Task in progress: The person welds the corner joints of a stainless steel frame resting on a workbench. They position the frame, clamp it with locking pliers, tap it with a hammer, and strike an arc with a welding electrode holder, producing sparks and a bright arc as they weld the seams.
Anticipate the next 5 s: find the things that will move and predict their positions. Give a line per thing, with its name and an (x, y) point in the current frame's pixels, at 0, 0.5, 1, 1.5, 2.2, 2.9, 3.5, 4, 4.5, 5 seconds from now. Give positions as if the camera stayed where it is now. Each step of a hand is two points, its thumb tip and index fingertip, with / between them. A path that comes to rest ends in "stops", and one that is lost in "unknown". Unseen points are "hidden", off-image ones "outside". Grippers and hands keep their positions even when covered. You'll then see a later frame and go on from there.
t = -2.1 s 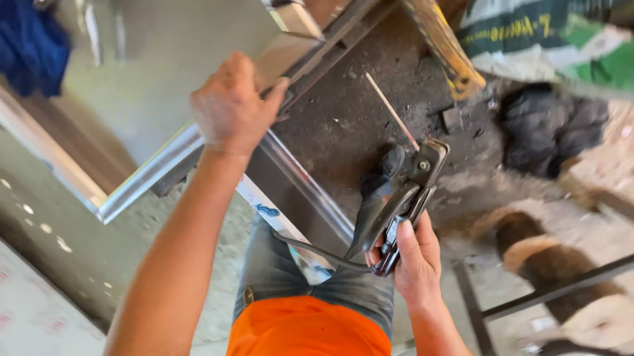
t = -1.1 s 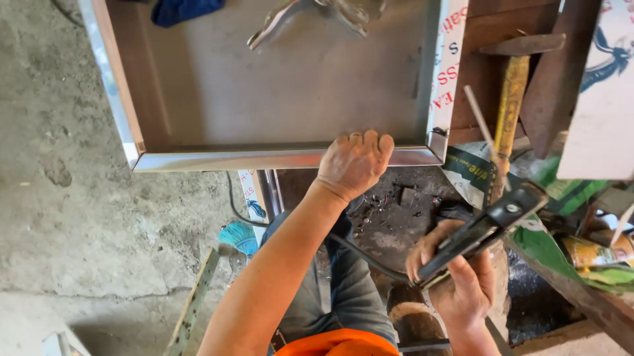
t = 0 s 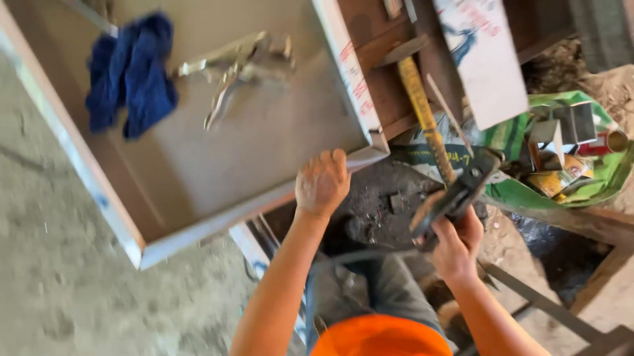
black welding electrode holder with rod: (459, 196) (470, 194) (489, 198) (439, 186) (425, 177) (433, 167) (401, 185) (399, 184) (393, 185) (392, 185)
stainless steel tray frame: (203, 109) (246, 144) (254, 150) (282, 153) (337, 182) stops
left hand: (345, 174)/(337, 167) (346, 173)/(333, 164) (344, 170)/(330, 161) (350, 173)/(335, 168) (376, 173)/(361, 169) unknown
right hand: (436, 213)/(431, 203) (441, 204)/(443, 201) (459, 211)/(461, 205) (434, 206)/(431, 175) (419, 193)/(419, 177) (420, 185)/(421, 163) (400, 197)/(404, 181) (397, 197)/(402, 186) (392, 198)/(399, 183) (390, 197)/(397, 183)

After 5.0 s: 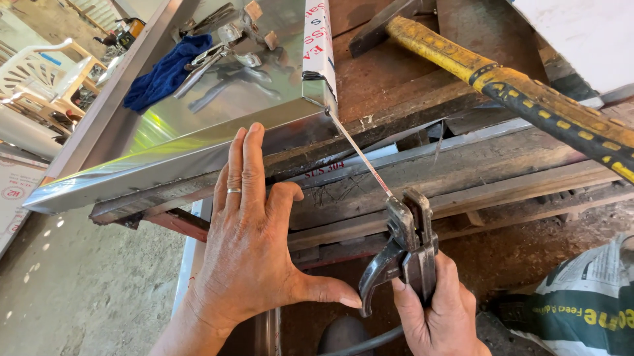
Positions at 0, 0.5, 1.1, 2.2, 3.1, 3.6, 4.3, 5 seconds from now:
right hand: (401, 278)/(418, 249) (403, 281)/(421, 254) (400, 279)/(417, 251) (400, 280)/(413, 257) (397, 279)/(409, 260) (397, 282)/(421, 257) (395, 279)/(407, 262) (394, 279)/(410, 264)

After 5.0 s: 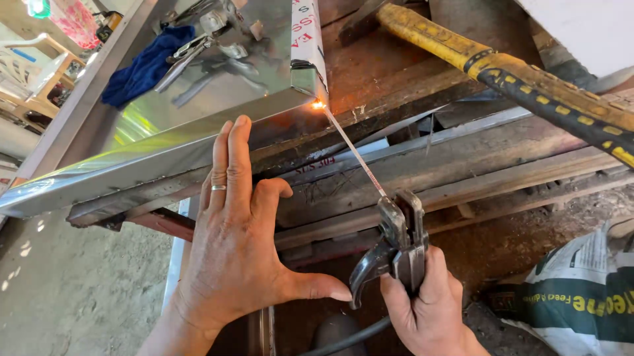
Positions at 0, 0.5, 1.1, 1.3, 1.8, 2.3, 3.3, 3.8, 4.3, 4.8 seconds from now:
right hand: (390, 272)/(405, 257) (390, 273)/(404, 256) (389, 274)/(403, 262) (389, 275)/(403, 260) (389, 275)/(404, 265) (388, 277)/(404, 257) (390, 287)/(416, 265) (389, 275)/(405, 259) (386, 273)/(402, 261) (381, 273)/(397, 256)

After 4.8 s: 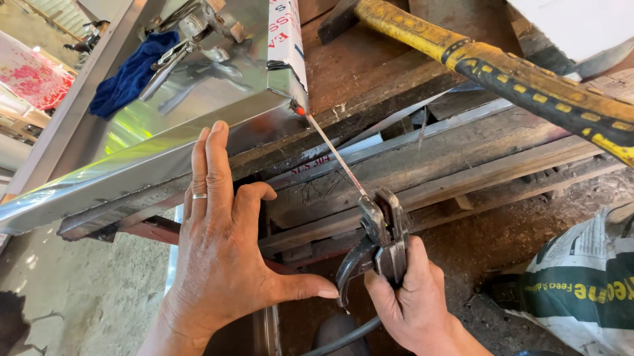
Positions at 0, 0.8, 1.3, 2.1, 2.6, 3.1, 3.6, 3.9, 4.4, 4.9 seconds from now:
right hand: (374, 270)/(388, 251) (373, 269)/(387, 243) (373, 266)/(386, 249) (374, 270)/(394, 248) (372, 267)/(385, 247) (374, 272)/(389, 249) (374, 268)/(404, 227) (374, 270)/(390, 254) (373, 268)/(385, 250) (373, 270)/(388, 256)

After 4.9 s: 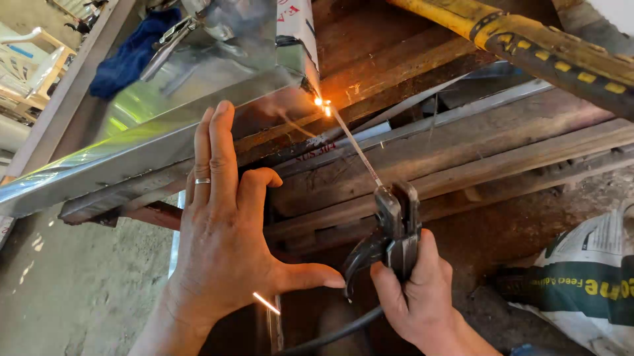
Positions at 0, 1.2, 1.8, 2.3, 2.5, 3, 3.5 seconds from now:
right hand: (380, 261)/(396, 248) (378, 260)/(392, 246) (376, 259)/(390, 245) (376, 257)/(388, 240) (374, 255)/(386, 235) (377, 256)/(393, 242) (377, 258)/(389, 234)

